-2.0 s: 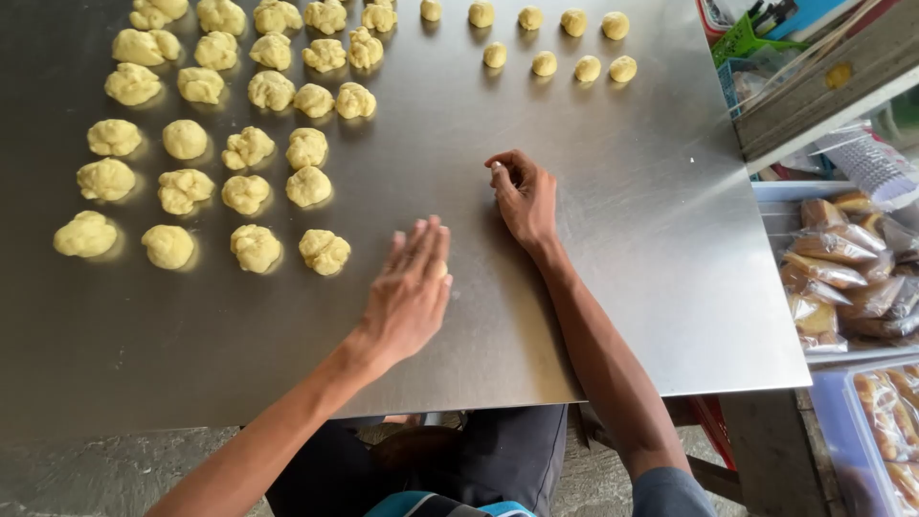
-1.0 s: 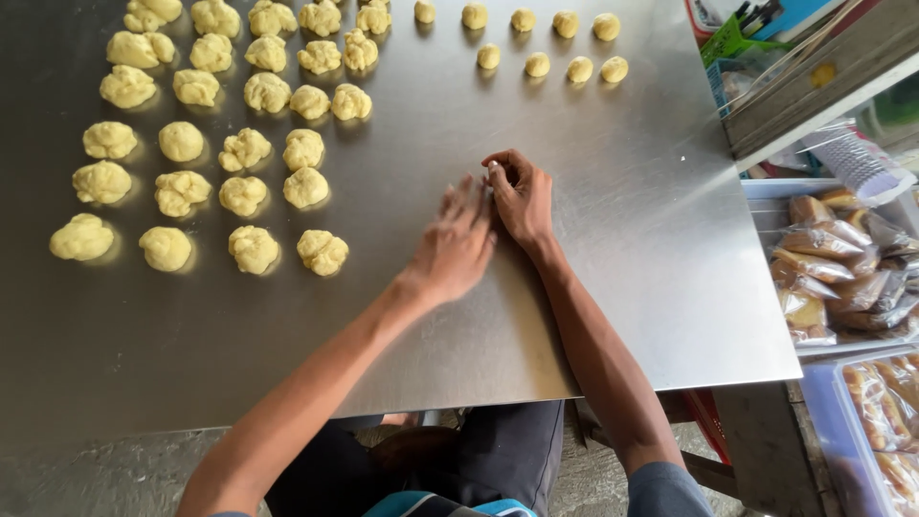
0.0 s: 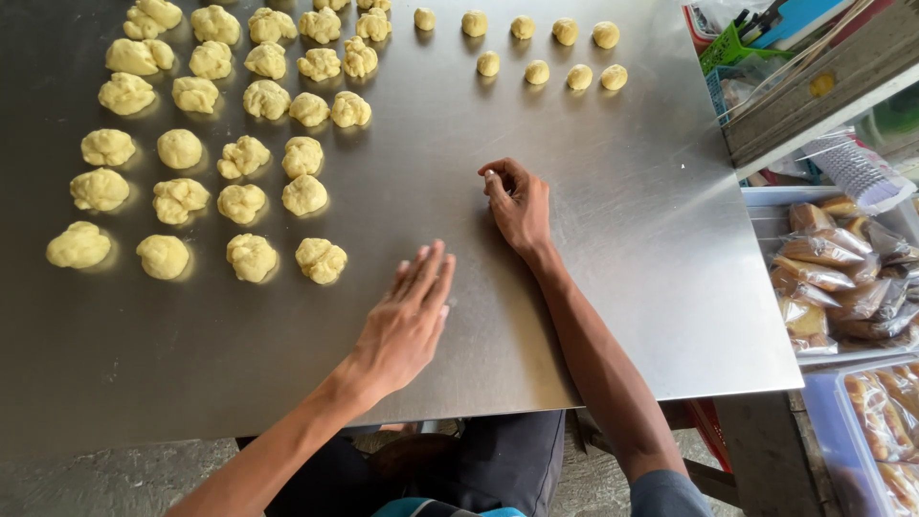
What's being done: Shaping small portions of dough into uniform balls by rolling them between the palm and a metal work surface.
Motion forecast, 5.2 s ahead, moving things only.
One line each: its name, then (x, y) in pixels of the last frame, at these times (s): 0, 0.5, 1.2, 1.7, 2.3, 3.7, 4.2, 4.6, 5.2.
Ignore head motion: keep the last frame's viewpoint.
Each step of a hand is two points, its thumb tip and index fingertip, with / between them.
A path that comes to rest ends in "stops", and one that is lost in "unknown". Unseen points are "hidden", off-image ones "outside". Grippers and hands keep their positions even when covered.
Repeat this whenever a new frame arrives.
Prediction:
left hand: (441, 306)/(451, 261) (495, 291)/(499, 246) (490, 303)/(501, 266) (489, 236)/(486, 195) (444, 222)/(431, 183) (463, 224)/(453, 190) (440, 273)/(419, 230) (486, 293)/(486, 251) (488, 276)/(482, 230)

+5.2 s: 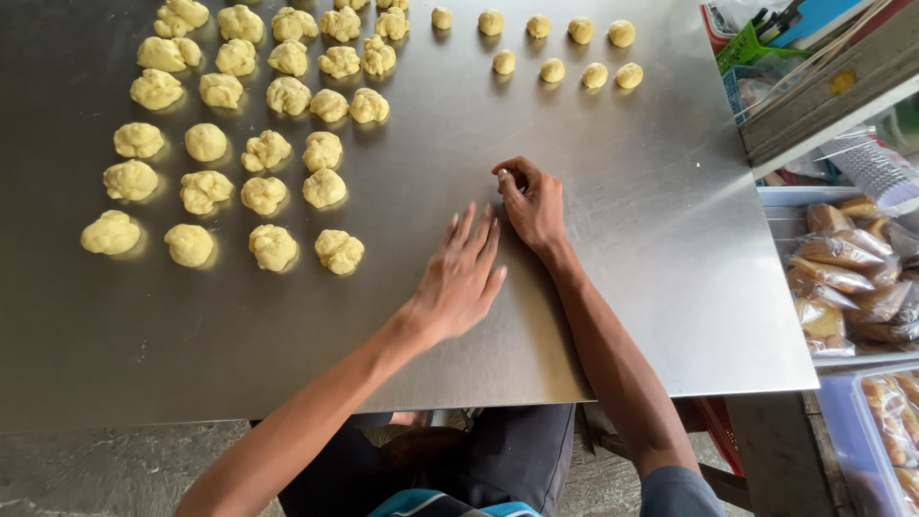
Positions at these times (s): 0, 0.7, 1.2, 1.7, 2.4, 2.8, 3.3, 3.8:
left hand: (503, 270)/(498, 225) (492, 190)/(482, 154) (444, 293)/(444, 253) (449, 378)/(448, 324) (486, 200)/(481, 165) (496, 221)/(491, 184) (419, 293)/(413, 256) (489, 184)/(471, 156)
right hand: (505, 176)/(494, 174) (503, 174)/(491, 173) (501, 179)/(492, 177) (496, 180)/(486, 184) (496, 175)/(487, 172) (522, 165)/(509, 164) (512, 167)/(502, 168) (502, 171)/(491, 170)

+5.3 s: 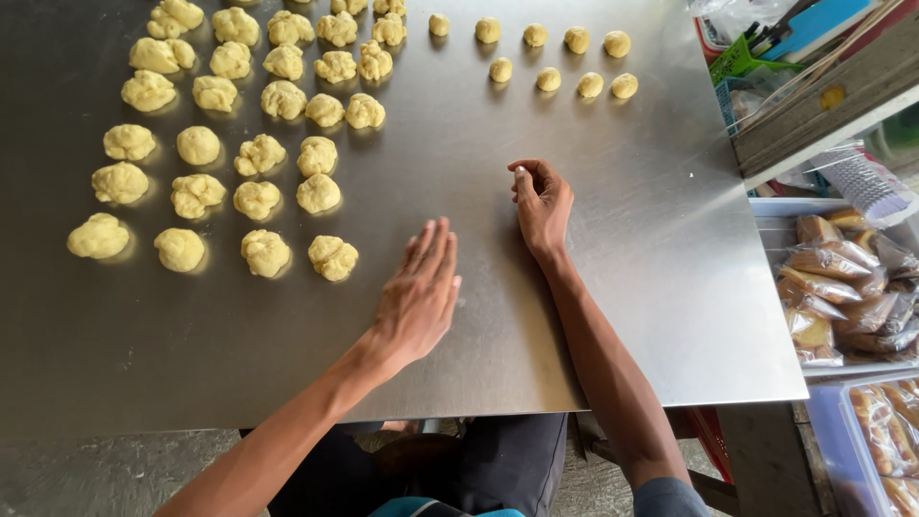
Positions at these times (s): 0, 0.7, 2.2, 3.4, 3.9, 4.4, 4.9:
left hand: (454, 280)/(452, 240) (514, 191)/(508, 162) (438, 242)/(420, 203) (521, 210)/(509, 176) (469, 200)/(442, 159) (508, 283)/(499, 237) (503, 195)/(488, 157)

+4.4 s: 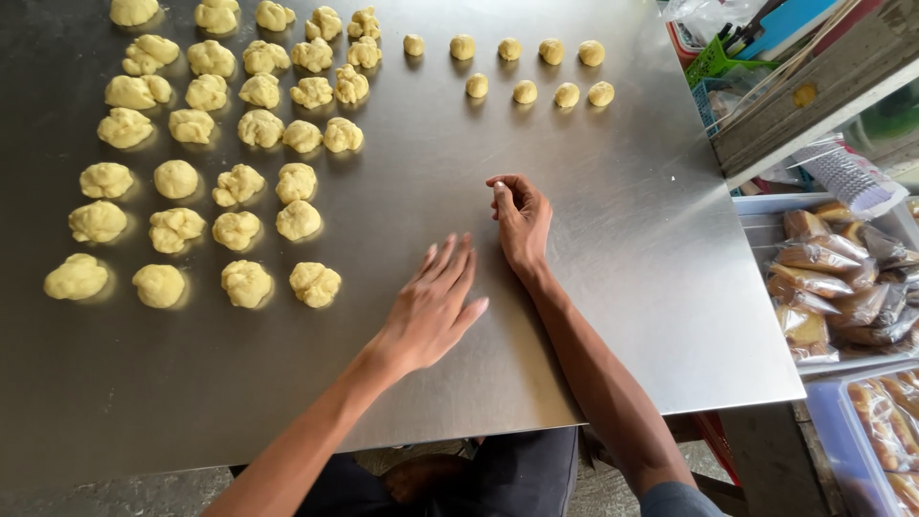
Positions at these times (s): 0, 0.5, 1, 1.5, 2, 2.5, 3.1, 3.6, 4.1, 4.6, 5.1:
left hand: (485, 300)/(476, 254) (476, 212)/(460, 175) (439, 285)/(422, 244) (499, 246)/(496, 209) (459, 216)/(444, 178) (448, 276)/(440, 237) (475, 268)/(476, 231) (477, 212)/(462, 176) (426, 277)/(408, 237) (489, 253)/(480, 216) (435, 213)/(418, 177)

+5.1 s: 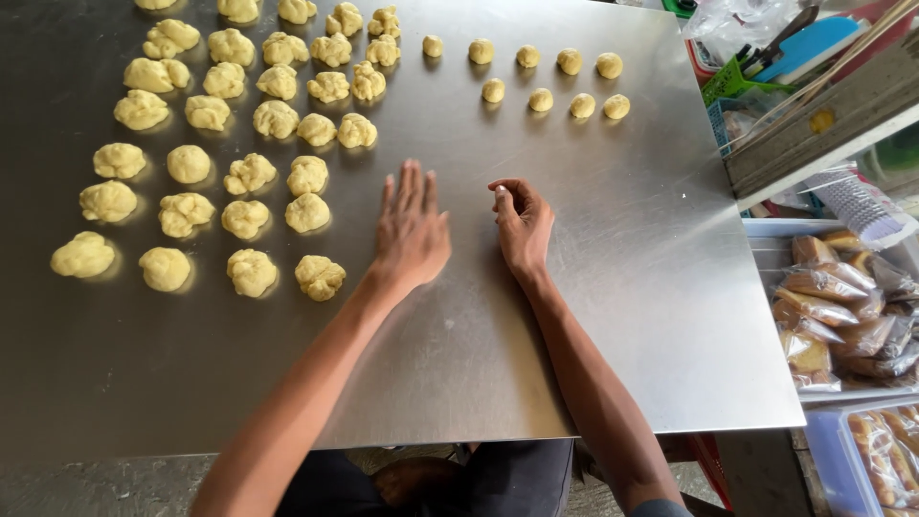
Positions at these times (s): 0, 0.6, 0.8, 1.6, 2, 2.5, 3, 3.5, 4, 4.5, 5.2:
left hand: (445, 213)/(430, 176) (432, 281)/(422, 241) (449, 232)/(435, 191) (468, 223)/(458, 184) (444, 317)/(441, 268) (501, 251)/(498, 203) (426, 249)/(416, 207) (474, 335)/(477, 279) (505, 260)/(504, 215) (438, 273)/(429, 230) (441, 278)/(429, 235)

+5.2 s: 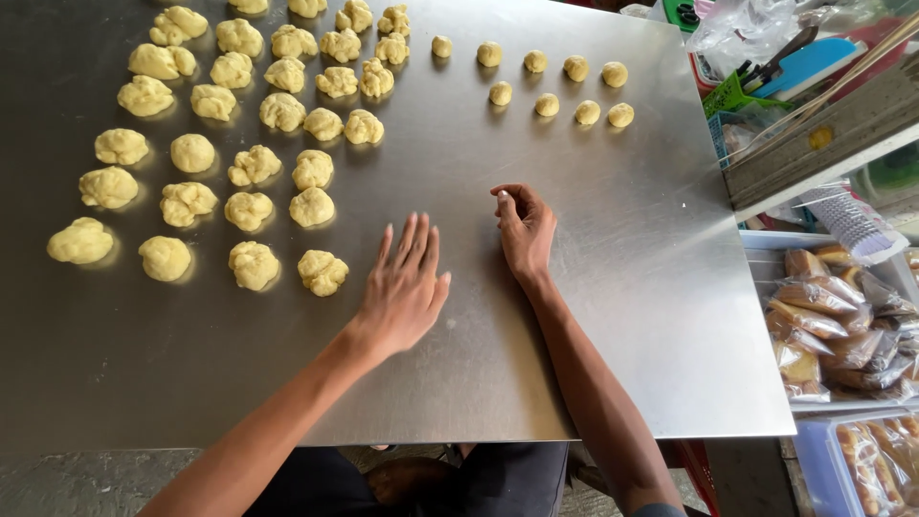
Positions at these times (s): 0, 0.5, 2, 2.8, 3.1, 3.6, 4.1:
left hand: (447, 276)/(435, 233) (458, 316)/(456, 268) (501, 311)/(499, 258) (498, 318)/(495, 267) (436, 316)/(427, 266) (485, 305)/(482, 258) (462, 252)/(450, 207)

